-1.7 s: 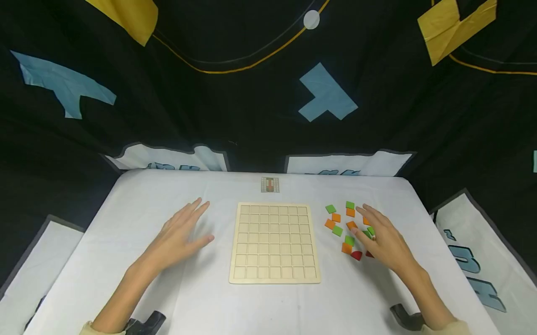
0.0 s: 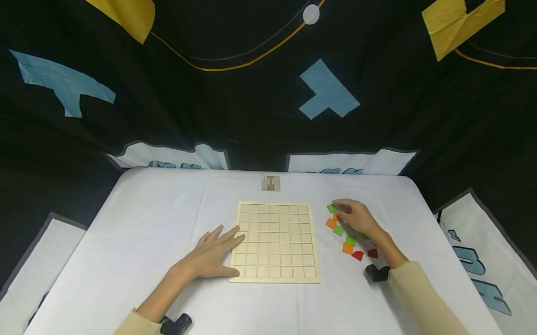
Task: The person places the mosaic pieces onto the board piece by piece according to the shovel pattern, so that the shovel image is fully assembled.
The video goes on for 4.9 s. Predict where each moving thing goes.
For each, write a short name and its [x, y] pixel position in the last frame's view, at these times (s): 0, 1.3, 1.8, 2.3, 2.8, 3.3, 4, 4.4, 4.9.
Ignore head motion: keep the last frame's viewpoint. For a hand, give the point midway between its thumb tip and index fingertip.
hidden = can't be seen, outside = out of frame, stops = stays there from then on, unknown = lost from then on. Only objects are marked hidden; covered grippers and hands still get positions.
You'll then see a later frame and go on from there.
green square tile: [331, 207] [328, 206] [327, 205] [324, 204] [305, 203] [289, 209] [284, 209] stops
right hand: [328, 207] [322, 205] [320, 204] [317, 205] [297, 204] [282, 209] [277, 209] [277, 209] [288, 203]

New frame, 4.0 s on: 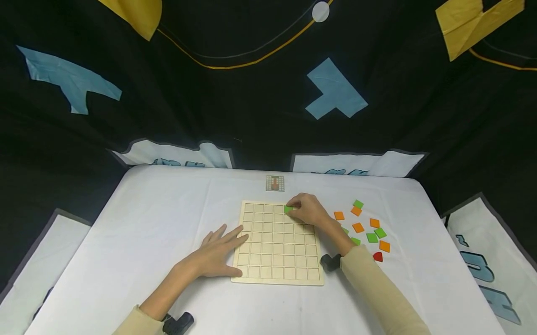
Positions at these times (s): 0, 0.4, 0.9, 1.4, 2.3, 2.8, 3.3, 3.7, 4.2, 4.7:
green square tile: [358, 204] [358, 204] [358, 204] [358, 203] [357, 203] [357, 202] [335, 197] [310, 201] [288, 205] [283, 208]
right hand: [281, 209] [281, 209] [292, 204] [333, 199] [353, 203] [351, 202] [330, 197] [305, 200] [283, 204] [277, 207]

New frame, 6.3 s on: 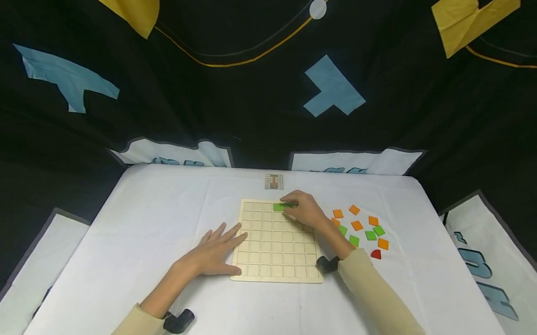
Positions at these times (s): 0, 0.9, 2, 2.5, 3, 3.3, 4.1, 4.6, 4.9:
green square tile: [378, 230] [378, 230] [378, 230] [379, 230] [380, 230] [377, 223] [329, 208] [298, 203] [285, 203]
right hand: [275, 204] [328, 206] [373, 231] [372, 229] [373, 229] [369, 222] [321, 206] [292, 201] [278, 202]

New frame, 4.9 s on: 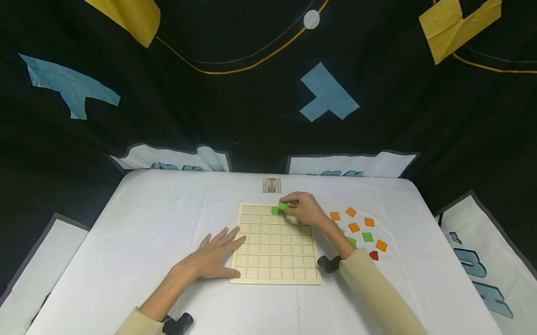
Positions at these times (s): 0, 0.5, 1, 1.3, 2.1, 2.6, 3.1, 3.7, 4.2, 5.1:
green square tile: [283, 206] [272, 208] [267, 210] stops
orange square tile: [335, 216] [335, 216] [335, 216] [335, 216] [335, 216] [335, 216] [335, 216] [335, 215] [317, 211] [280, 216]
right hand: [276, 205] [266, 207] [260, 210] [259, 209] [299, 204] [323, 210] [327, 216] [327, 214] [310, 211] [274, 215]

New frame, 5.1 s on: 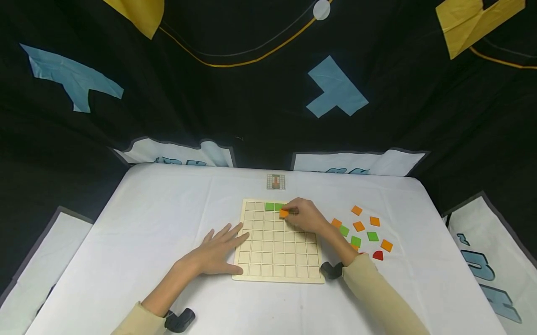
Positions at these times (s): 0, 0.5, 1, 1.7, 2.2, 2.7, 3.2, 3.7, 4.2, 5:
orange square tile: [336, 223] [336, 223] [336, 223] [336, 223] [336, 223] [336, 223] [337, 223] [316, 219] [290, 221] [280, 226]
right hand: [278, 212] [274, 214] [273, 215] [278, 212] [309, 212] [326, 221] [329, 223] [310, 218] [284, 220] [275, 224]

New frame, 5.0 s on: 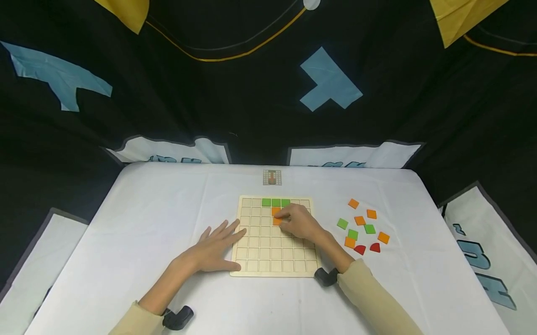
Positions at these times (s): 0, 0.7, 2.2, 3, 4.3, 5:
orange square tile: [353, 204] [353, 204] [353, 204] [338, 203] [279, 234] [276, 231]
right hand: [272, 220] [269, 220] [346, 204] [330, 203] [272, 232] [269, 231]

